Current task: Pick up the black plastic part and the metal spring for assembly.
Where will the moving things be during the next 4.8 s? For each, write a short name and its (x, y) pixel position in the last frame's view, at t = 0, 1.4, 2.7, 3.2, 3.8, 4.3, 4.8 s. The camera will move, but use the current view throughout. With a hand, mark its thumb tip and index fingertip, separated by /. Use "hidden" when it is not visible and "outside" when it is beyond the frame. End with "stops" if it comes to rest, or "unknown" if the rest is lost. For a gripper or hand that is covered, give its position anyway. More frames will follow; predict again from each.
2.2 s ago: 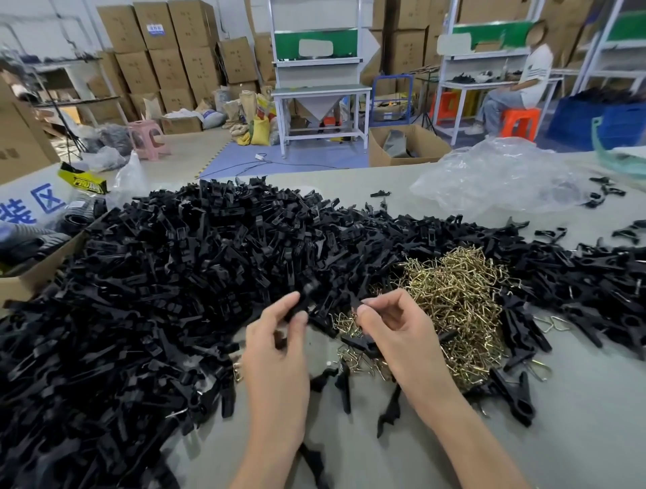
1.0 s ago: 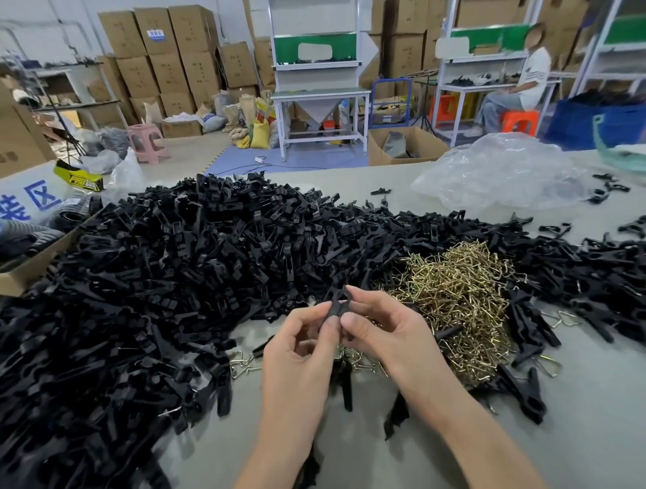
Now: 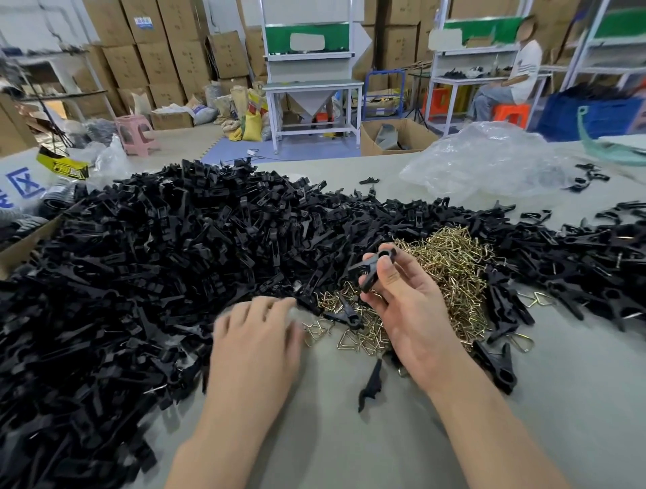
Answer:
black plastic clip: (371, 267) (336, 286) (328, 291) (321, 295) (296, 320) stops
brass wire spring: hidden hidden (327, 308) (325, 329) hidden hidden hidden
left hand: (293, 330)/(286, 311) (330, 307)/(340, 306) (323, 310)/(310, 294) (322, 308)/(324, 290) (292, 285)/(333, 318) (319, 290)/(331, 326) (312, 293)/(320, 322)
right hand: (380, 262)/(375, 248) (344, 282)/(336, 264) (341, 286)/(329, 268) (328, 292)/(319, 273) (297, 333)/(284, 292) (303, 328)/(293, 262) (304, 331)/(294, 269)

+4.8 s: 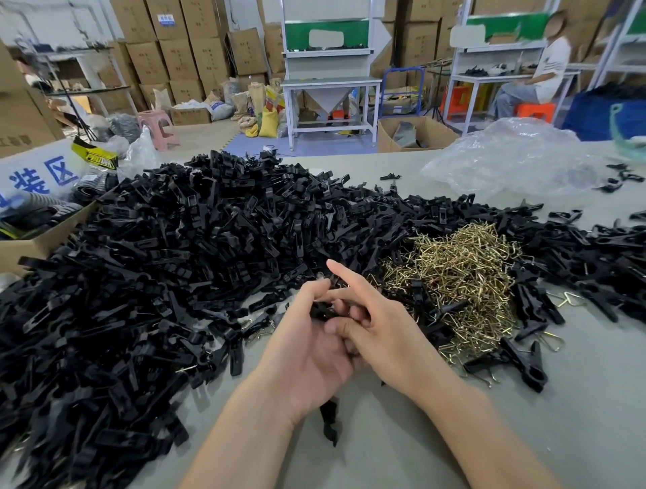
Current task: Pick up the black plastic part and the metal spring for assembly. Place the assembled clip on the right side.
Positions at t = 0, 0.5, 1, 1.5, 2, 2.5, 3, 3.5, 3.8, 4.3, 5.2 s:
black plastic clip: (323, 312) (322, 313) (326, 311) (334, 321) (329, 324) (331, 325) (325, 312) outside hidden hidden hidden
left hand: (341, 283)/(349, 312) (326, 276)/(350, 313) (332, 277)/(358, 307) (316, 275)/(362, 289) (338, 303)/(342, 312) (341, 302)/(344, 308) (304, 264)/(360, 298) (323, 283)/(358, 309) (329, 287)/(346, 314) (300, 330)/(287, 319) (268, 263)/(308, 274)
right hand: (331, 321)/(324, 258) (333, 325)/(324, 265) (323, 318)/(315, 287) (316, 327)/(306, 308) (311, 339)/(316, 285) (311, 339)/(314, 296) (325, 326)/(315, 299) outside/(633, 168) (518, 234)/(516, 215) (362, 303)/(348, 286) (308, 324)/(305, 292)

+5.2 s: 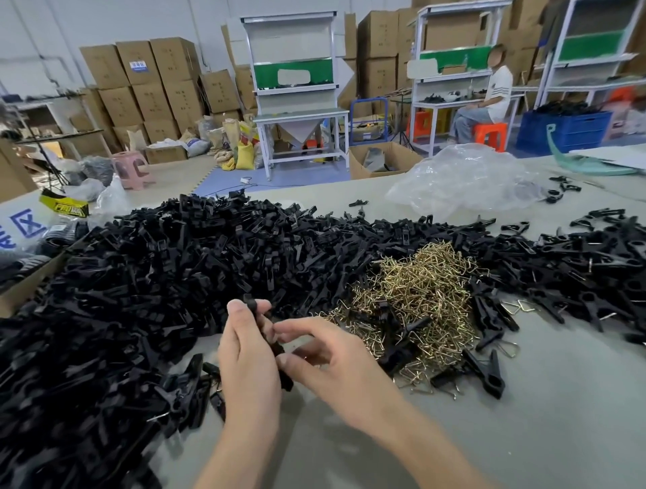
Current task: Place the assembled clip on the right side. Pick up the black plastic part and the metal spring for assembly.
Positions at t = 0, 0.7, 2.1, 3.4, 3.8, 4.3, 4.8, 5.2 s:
black plastic clip: (266, 338) (318, 309) (317, 309) (351, 293) (348, 294) (330, 308) (320, 314) (316, 320)
brass wire spring: hidden hidden hidden (320, 352) (323, 354) (310, 328) (302, 318) (304, 325)
left hand: (233, 301)/(274, 307) (289, 302)/(300, 286) (308, 317)/(311, 294) (321, 347)/(316, 336) (317, 345)/(326, 344) (300, 318)/(309, 312) (297, 321)/(298, 312) (300, 320)/(312, 323)
right hand: (275, 356)/(271, 325) (322, 321)/(315, 292) (323, 313)/(320, 292) (350, 298)/(354, 280) (349, 298)/(353, 281) (334, 310)/(328, 288) (322, 322)/(320, 301) (316, 331)/(310, 306)

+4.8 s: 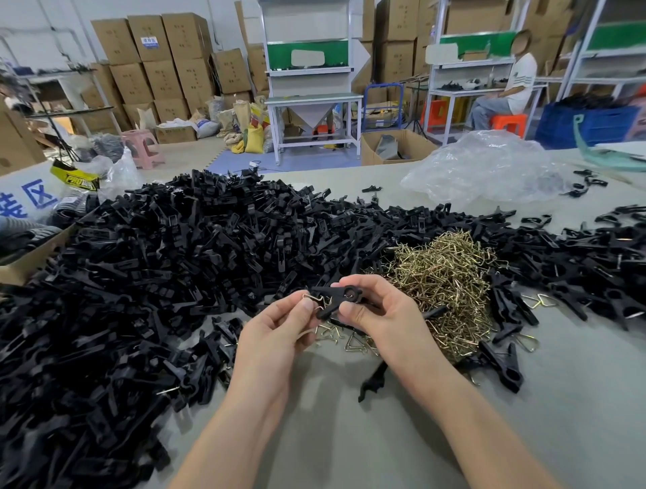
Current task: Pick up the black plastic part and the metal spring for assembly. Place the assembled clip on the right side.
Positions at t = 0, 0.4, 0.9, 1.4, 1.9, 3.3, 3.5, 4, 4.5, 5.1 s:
black plastic clip: (334, 297) (330, 303) (328, 313) hidden hidden hidden hidden hidden hidden hidden
left hand: (311, 303)/(312, 295) (314, 303)/(327, 306) (330, 297)/(357, 310) (353, 300)/(361, 333) (338, 299)/(372, 319) (345, 307)/(359, 338) (329, 285)/(365, 316) (317, 294)/(351, 314) (273, 328)/(240, 324) (237, 289)/(230, 275)
right hand: (336, 306)/(336, 283) (330, 314)/(326, 289) (318, 330)/(315, 299) (313, 342)/(299, 319) (310, 348)/(300, 312) (315, 343)/(301, 311) (315, 327)/(307, 301) outside/(609, 173) (346, 303)/(328, 283) (353, 308)/(331, 288)

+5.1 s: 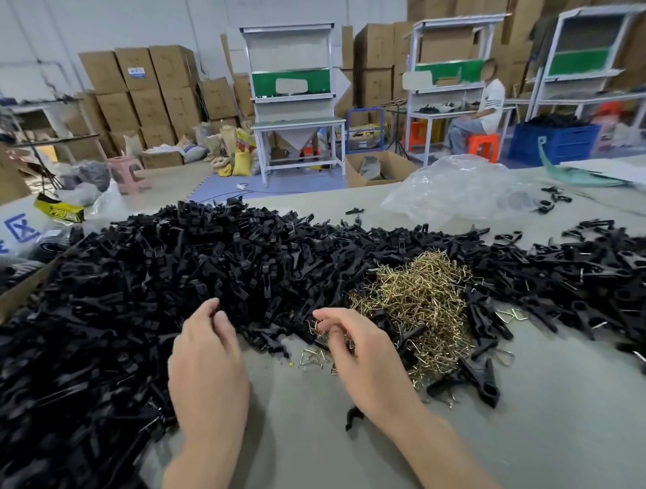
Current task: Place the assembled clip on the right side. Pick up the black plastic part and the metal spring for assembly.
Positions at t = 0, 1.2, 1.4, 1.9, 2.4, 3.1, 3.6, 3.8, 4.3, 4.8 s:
black plastic clip: hidden (299, 341) (301, 327) (337, 318) (326, 310) (308, 320) (311, 321) (314, 325) (333, 312) (360, 295)
black plastic clip half: hidden (274, 333) (261, 332) (276, 319) (284, 321) (305, 319) (308, 321) (312, 324) (331, 310) (358, 293)
left hand: (222, 317)/(215, 303) (258, 323)/(274, 305) (249, 321)/(259, 302) (280, 322)/(284, 307) (297, 320)/(299, 307) (293, 320)/(309, 300) (297, 321)/(313, 302) (299, 324)/(320, 310) (290, 327)/(293, 302) (349, 364)/(335, 350)
right hand: (335, 330)/(313, 312) (301, 344)/(299, 333) (308, 331)/(309, 322) (338, 299)/(331, 315) (324, 316)/(317, 304) (310, 333)/(305, 318) (309, 334)/(299, 322) (309, 336)/(300, 322) (330, 318)/(331, 301) (356, 297)/(362, 284)

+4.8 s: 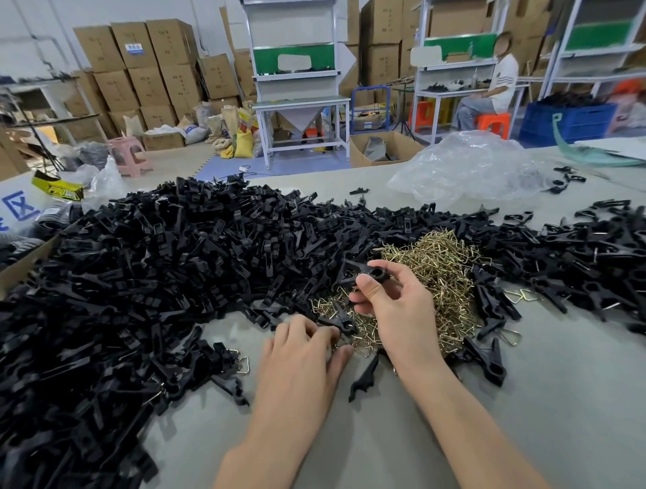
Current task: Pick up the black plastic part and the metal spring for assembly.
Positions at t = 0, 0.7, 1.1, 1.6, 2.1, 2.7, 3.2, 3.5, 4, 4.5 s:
black plastic clip: (364, 273) (360, 273) (358, 274) (327, 292) (324, 299) hidden hidden hidden hidden (304, 335)
black plastic clip half: (362, 271) (358, 271) (356, 272) (325, 290) (322, 297) hidden hidden hidden hidden hidden
brass wire spring: hidden (337, 333) (326, 338) (300, 298) (310, 304) hidden hidden hidden hidden hidden
left hand: (353, 342)/(339, 329) (330, 320)/(341, 315) (316, 332)/(328, 322) (288, 297)/(296, 294) (303, 302)/(309, 298) (325, 297)/(345, 313) (340, 324)/(349, 329) (333, 329)/(352, 329) (332, 297)/(347, 324) (319, 315)/(322, 339)
right hand: (360, 275)/(367, 263) (358, 277)/(362, 262) (356, 278)/(358, 263) (325, 303)/(323, 281) (320, 308)/(319, 286) (304, 334)/(298, 319) (308, 346)/(288, 328) (306, 337)/(288, 324) (297, 336)/(287, 318) (291, 355)/(287, 292)

